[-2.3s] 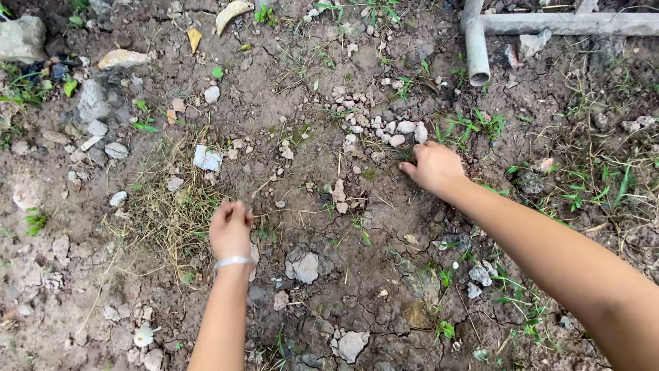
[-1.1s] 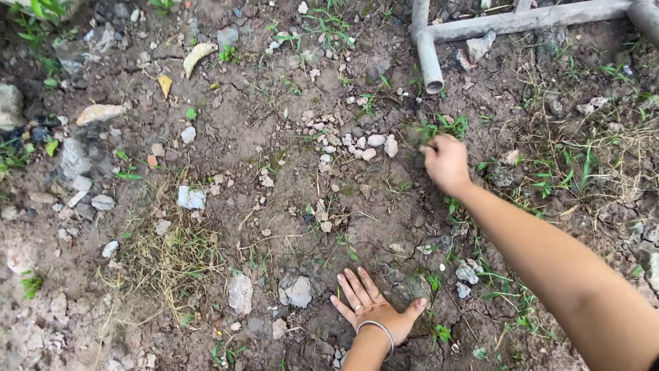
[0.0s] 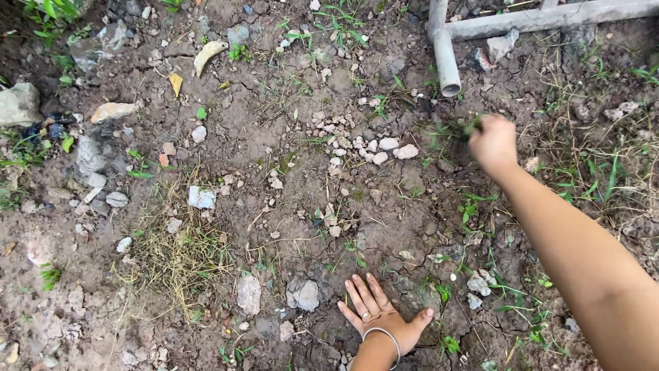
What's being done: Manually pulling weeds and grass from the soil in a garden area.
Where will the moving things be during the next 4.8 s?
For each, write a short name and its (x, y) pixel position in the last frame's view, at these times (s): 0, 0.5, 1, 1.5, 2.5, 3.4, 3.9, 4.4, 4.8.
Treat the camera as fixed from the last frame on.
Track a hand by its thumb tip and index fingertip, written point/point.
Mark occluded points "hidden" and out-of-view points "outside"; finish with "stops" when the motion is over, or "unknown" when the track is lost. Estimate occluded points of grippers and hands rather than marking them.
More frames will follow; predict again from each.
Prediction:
bunch of pulled weeds and grass: (463, 129) (465, 131) (460, 139) (407, 179) (424, 230) (480, 187) (483, 188) (465, 191) (483, 184)
right hand: (478, 131)/(476, 137) (466, 131)/(488, 144) (475, 147)/(478, 160) (423, 197)/(423, 190) (441, 240)/(435, 229) (505, 194)/(500, 195) (498, 206)/(498, 199) (482, 205)/(475, 195) (488, 204)/(484, 204)

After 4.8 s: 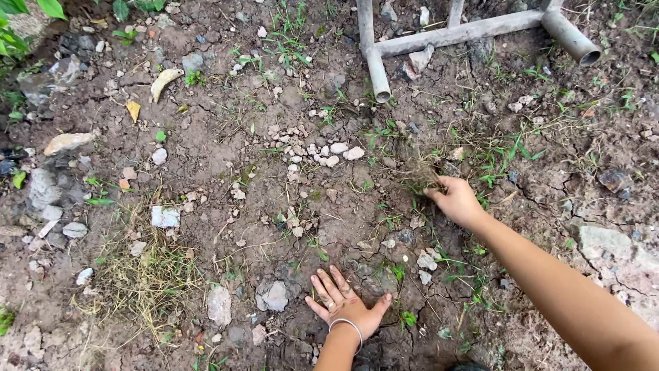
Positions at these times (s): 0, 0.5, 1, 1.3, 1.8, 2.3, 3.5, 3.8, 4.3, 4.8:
bunch of pulled weeds and grass: (422, 177) (416, 177) (420, 199) (416, 197) (426, 185) (428, 212) (473, 259) (469, 255) (477, 233) (463, 256)
right hand: (428, 193)/(425, 194) (430, 190)/(429, 185) (414, 222)/(436, 215) (431, 214)/(434, 211) (435, 201)/(431, 190) (425, 234)/(449, 237) (496, 286)/(479, 251) (500, 266)/(485, 257) (510, 247)/(489, 238) (493, 267)/(472, 254)

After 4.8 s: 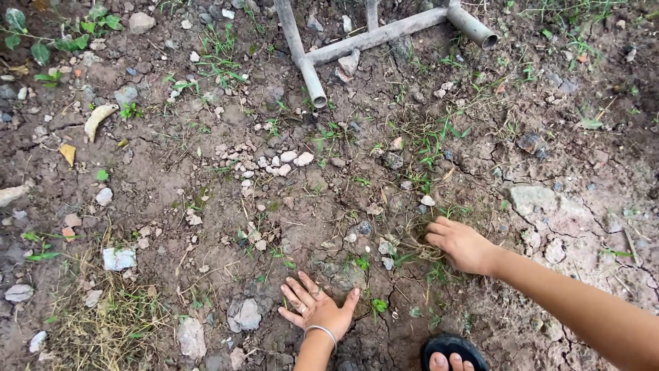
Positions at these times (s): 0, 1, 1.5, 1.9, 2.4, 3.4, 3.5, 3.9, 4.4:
bunch of pulled weeds and grass: (422, 243) (440, 231) (433, 227) (456, 192) (469, 176) (421, 214) (418, 215) (431, 199) (379, 246)
left hand: (354, 290)/(297, 276) (353, 289)/(296, 275) (349, 285)/(295, 273) (358, 277)/(318, 263) (348, 273)/(311, 261) (397, 289)/(374, 270) (392, 292)/(366, 278) (391, 299)/(358, 277) (380, 307)/(374, 316)
right hand: (449, 247)/(430, 239) (465, 244)/(449, 231) (461, 231)/(452, 226) (476, 205)/(471, 181) (478, 181)/(476, 186) (431, 233)/(444, 216) (444, 229)/(442, 222) (448, 212)/(450, 217) (408, 255)/(404, 255)

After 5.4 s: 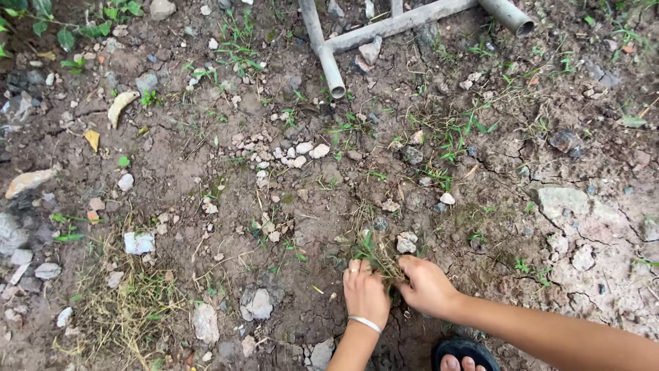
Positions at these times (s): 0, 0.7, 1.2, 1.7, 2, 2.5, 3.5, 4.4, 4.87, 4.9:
bunch of pulled weeds and grass: (380, 258) (381, 300) (439, 146) (482, 59) (424, 126) (431, 92) (454, 110) (385, 164) (401, 158) (401, 157)
left hand: (379, 280)/(380, 278) (379, 324)/(380, 322) (202, 291)/(142, 310) (338, 282)/(313, 266) (337, 280)/(322, 269) (342, 281)/(325, 270) (340, 281)/(325, 270) (338, 276)/(323, 268) stops
right hand: (408, 284)/(407, 277) (406, 326)/(400, 323) (438, 175)/(461, 158) (481, 84)/(476, 71) (433, 153)/(434, 114) (442, 108)/(452, 94) (438, 132)/(473, 150) (405, 173)/(411, 176) (420, 176)/(422, 168) (416, 175)/(418, 162)

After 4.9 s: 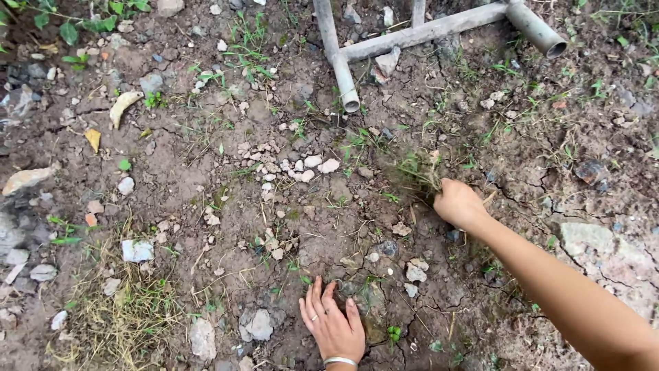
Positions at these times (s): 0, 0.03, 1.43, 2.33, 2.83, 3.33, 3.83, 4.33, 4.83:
bunch of pulled weeds and grass: (422, 175) (422, 175) (360, 129) (355, 146) (373, 119) (360, 140) (371, 121) (364, 128) (369, 135)
right hand: (442, 197)/(444, 187) (438, 196)/(440, 181) (391, 141)/(383, 135) (382, 154)/(373, 147) (382, 131)/(377, 130) (389, 145)/(385, 142) (384, 137)/(376, 123) (389, 143)/(389, 137) (392, 151)/(393, 157)

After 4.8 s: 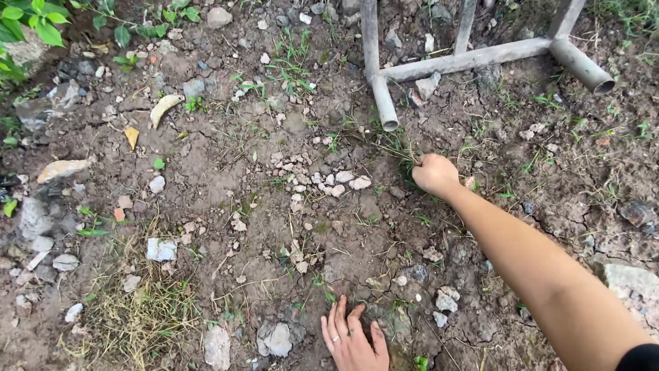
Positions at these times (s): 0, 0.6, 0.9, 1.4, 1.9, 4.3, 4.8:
bunch of pulled weeds and grass: (403, 156) (460, 127) (484, 116) (526, 79) (516, 72) (600, 195) (401, 205)
right hand: (425, 173)/(425, 179) (479, 150)/(462, 143) (496, 137)/(499, 133) (522, 103)/(538, 97) (527, 94)/(525, 87) (610, 225)/(622, 221) (435, 222)/(423, 220)

